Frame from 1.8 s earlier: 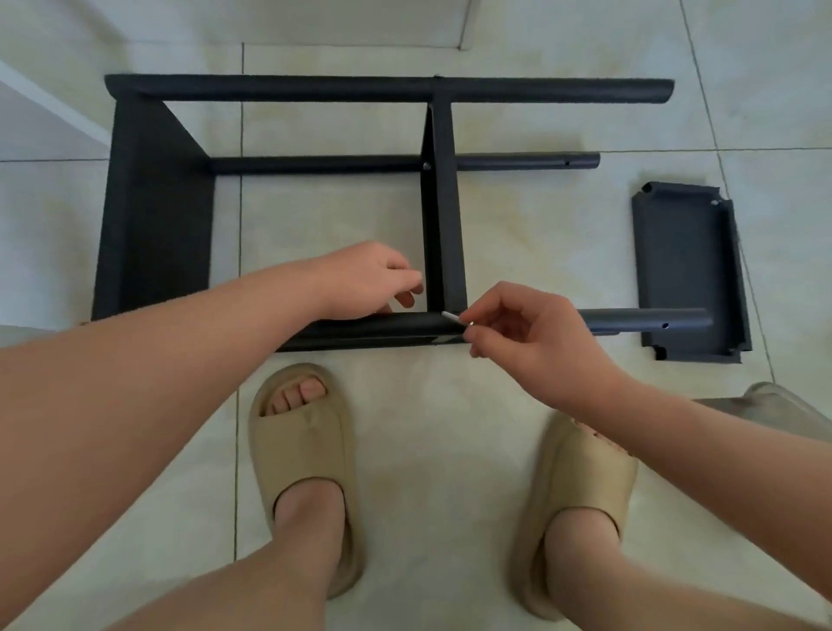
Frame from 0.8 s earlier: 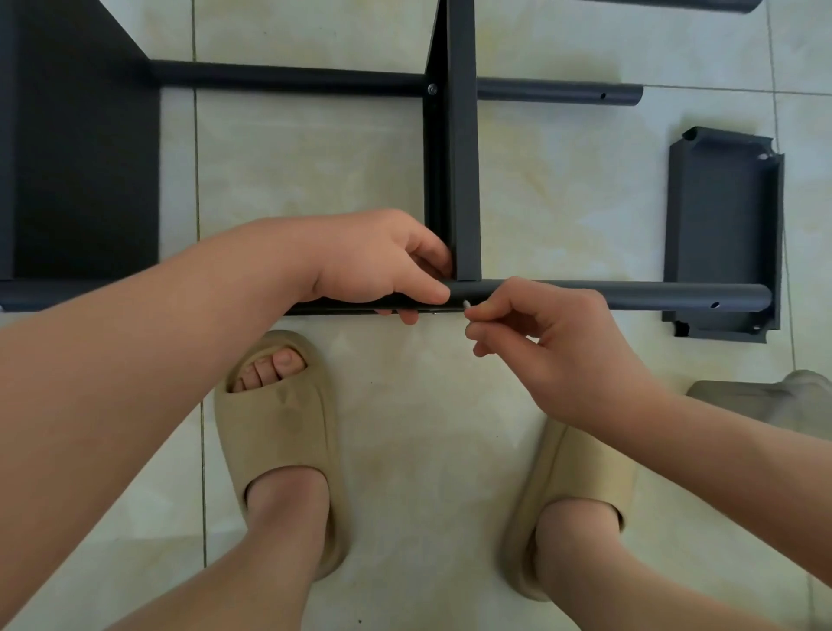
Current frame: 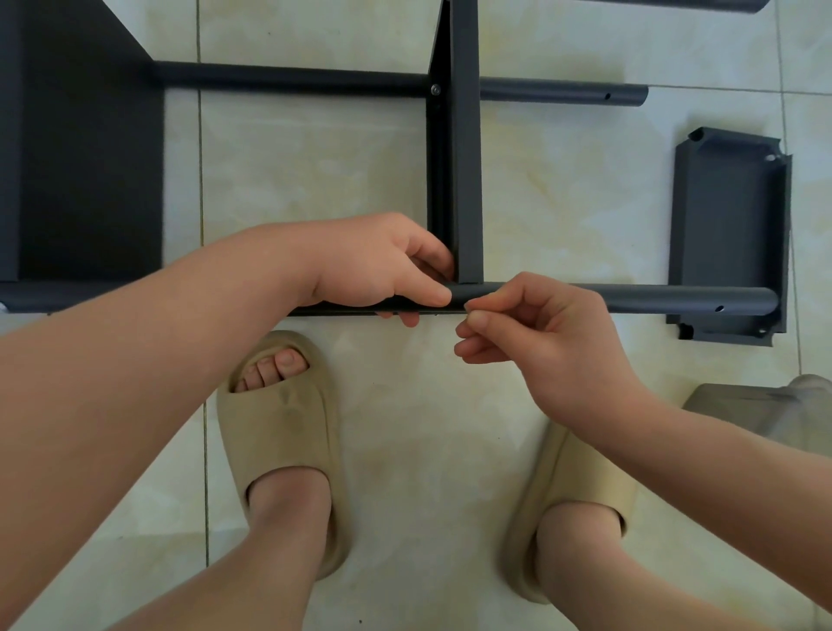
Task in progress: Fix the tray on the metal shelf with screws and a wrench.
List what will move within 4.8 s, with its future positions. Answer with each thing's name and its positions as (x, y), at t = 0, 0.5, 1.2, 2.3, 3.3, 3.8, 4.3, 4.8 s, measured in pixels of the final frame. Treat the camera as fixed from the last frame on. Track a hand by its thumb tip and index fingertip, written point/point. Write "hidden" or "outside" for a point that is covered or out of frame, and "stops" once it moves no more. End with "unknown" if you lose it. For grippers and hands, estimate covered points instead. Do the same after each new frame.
left hand: (446, 295)/(460, 293) (445, 294)/(458, 287) (444, 295)/(455, 290) (474, 269)/(448, 293) (475, 260)/(436, 294) (478, 259)/(440, 299) (475, 264)/(438, 303) (477, 265)/(444, 305)
right hand: (475, 320)/(475, 319) (480, 319)/(477, 318) (474, 322)/(473, 329) (467, 305)/(479, 291) (462, 309)/(487, 293) (457, 306)/(487, 291) (456, 314)/(488, 297) (455, 314)/(485, 301)

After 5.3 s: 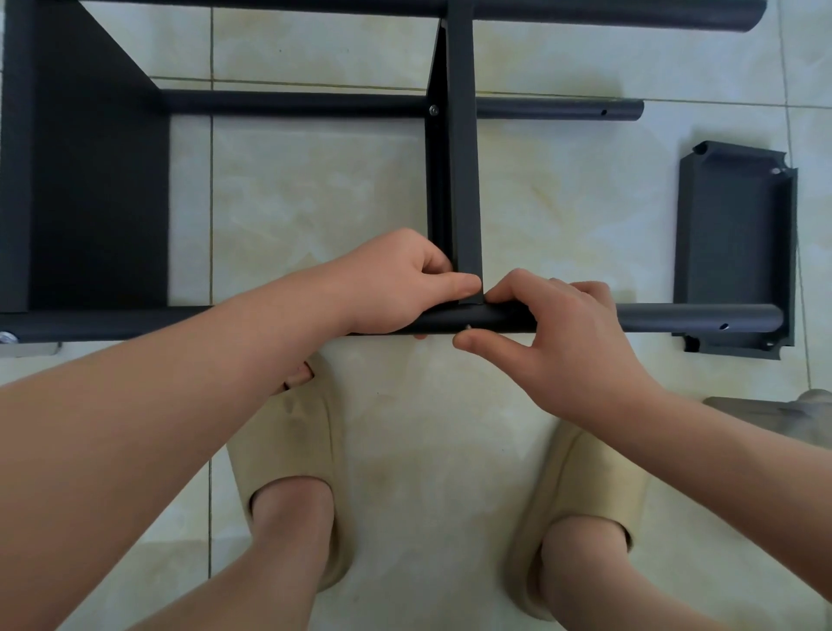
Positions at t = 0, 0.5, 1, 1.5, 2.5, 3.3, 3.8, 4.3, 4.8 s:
left hand: (479, 276)/(447, 318) (478, 270)/(450, 316) (481, 271)/(456, 311) (484, 265)/(463, 301) (481, 274)/(460, 303) outside/(763, 305) (792, 540)/(817, 504) (763, 504)/(765, 483) (776, 512)/(785, 486)
right hand: (452, 324)/(491, 309) (461, 330)/(490, 305) (456, 334)/(489, 314) (464, 327)/(501, 308) (479, 316)/(495, 301) outside (815, 538)/(810, 495) (799, 487)/(784, 472) (795, 473)/(788, 467)

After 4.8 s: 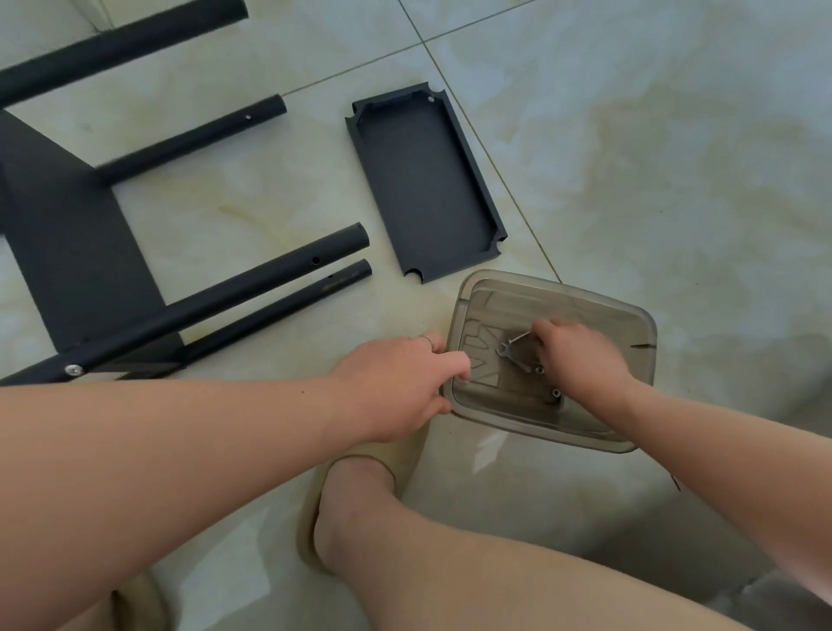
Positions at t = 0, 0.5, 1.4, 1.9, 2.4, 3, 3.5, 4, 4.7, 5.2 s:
small silver nut: (534, 334) (335, 283) hidden hidden hidden hidden hidden hidden hidden hidden
left hand: (454, 396)/(469, 368) (290, 232)/(336, 287) (16, 312)/(56, 296) (91, 343)/(107, 344) (93, 342)/(99, 338) (82, 351)/(92, 342) (84, 343)/(93, 346) (85, 347)/(93, 341) (89, 344)/(101, 342) (88, 343)/(93, 343)
right hand: (545, 344)/(541, 342) (347, 288)/(329, 285) (60, 403)/(33, 269) (47, 380)/(28, 256) (49, 373)/(22, 268) (52, 371)/(30, 267) (48, 369)/(26, 265) stops

